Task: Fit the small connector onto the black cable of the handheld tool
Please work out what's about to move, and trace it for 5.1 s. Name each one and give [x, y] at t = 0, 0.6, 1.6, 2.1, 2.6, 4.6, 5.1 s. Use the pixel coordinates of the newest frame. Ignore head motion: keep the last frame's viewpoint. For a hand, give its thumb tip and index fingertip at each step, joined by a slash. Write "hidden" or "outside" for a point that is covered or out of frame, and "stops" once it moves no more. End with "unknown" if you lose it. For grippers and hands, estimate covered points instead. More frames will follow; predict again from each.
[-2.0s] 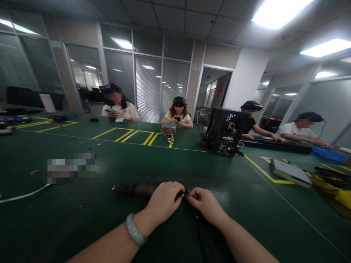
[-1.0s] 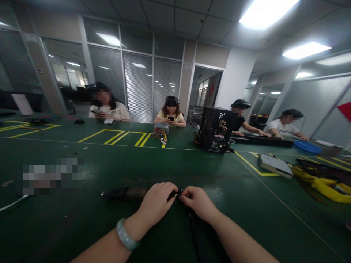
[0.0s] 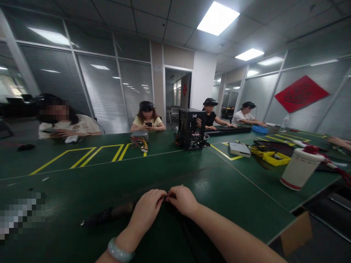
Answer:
black corded electric screwdriver: [131, 209] [131, 209] [257, 178] [272, 176] [271, 175] hidden hidden
left hand: [161, 199]/[166, 197] [160, 200]/[166, 196] [164, 206]/[167, 198] [161, 205]/[168, 201] [162, 205]/[168, 201] [156, 197]/[159, 194] [155, 200]/[159, 196]
right hand: [167, 200]/[169, 199] [166, 199]/[166, 195] [280, 191]/[281, 196] [290, 195]/[289, 197] [287, 193]/[299, 194] unknown

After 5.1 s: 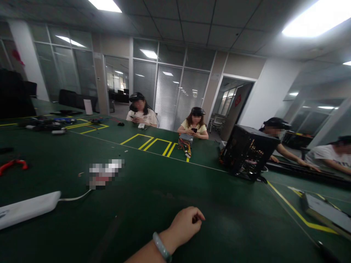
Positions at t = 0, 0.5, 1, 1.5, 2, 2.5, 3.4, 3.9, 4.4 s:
black corded electric screwdriver: hidden [223, 228] [178, 206] [178, 206] [179, 212] [179, 216] [175, 210] stops
left hand: [201, 224]/[204, 221] [212, 241]/[221, 234] [201, 221]/[202, 202] [199, 219]/[203, 203] [207, 229]/[208, 215] [209, 233]/[215, 228] [202, 223]/[207, 220] [203, 222]/[207, 218] [204, 221]/[208, 219]

